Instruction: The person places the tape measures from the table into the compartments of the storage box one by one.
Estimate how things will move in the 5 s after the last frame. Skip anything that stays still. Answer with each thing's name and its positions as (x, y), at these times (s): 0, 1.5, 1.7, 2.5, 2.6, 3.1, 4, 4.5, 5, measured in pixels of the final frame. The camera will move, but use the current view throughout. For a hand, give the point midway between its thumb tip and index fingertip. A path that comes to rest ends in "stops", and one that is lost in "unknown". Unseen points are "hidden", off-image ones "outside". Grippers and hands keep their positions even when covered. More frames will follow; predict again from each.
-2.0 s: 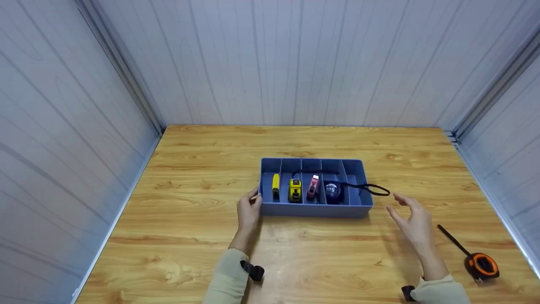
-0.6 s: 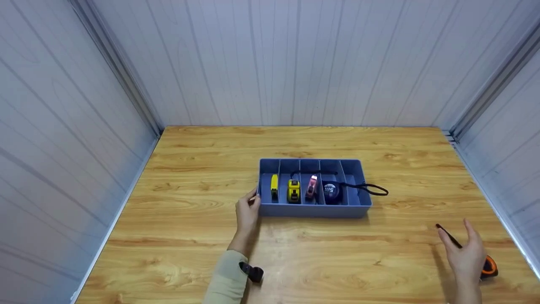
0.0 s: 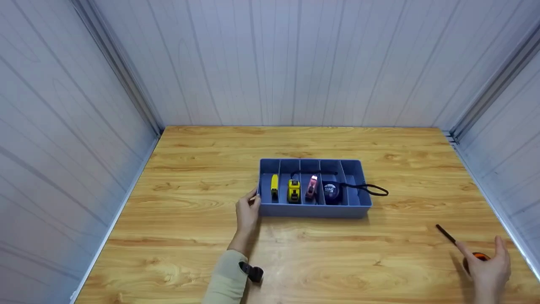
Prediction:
orange and black tape measure: (478, 260) (480, 263) (479, 261) (474, 254) (472, 252) (458, 237) (427, 216) (411, 210) (397, 205)
right hand: (478, 238) (473, 255) unknown

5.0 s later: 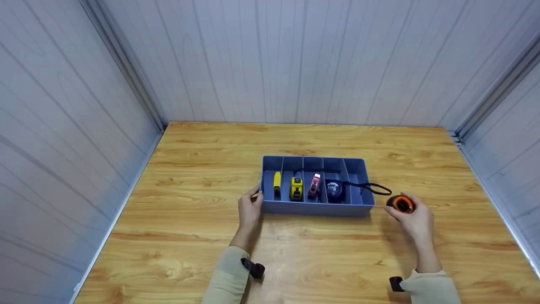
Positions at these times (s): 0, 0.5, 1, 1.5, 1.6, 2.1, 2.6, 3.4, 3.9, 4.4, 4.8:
orange and black tape measure: (401, 204) (390, 199) (383, 192) (374, 189) (372, 189) (368, 188) (364, 187) (360, 188) (359, 187) (359, 189) (358, 193)
right hand: (392, 199) (382, 194) (374, 187) (364, 185) (363, 185) (360, 184) (357, 184) stops

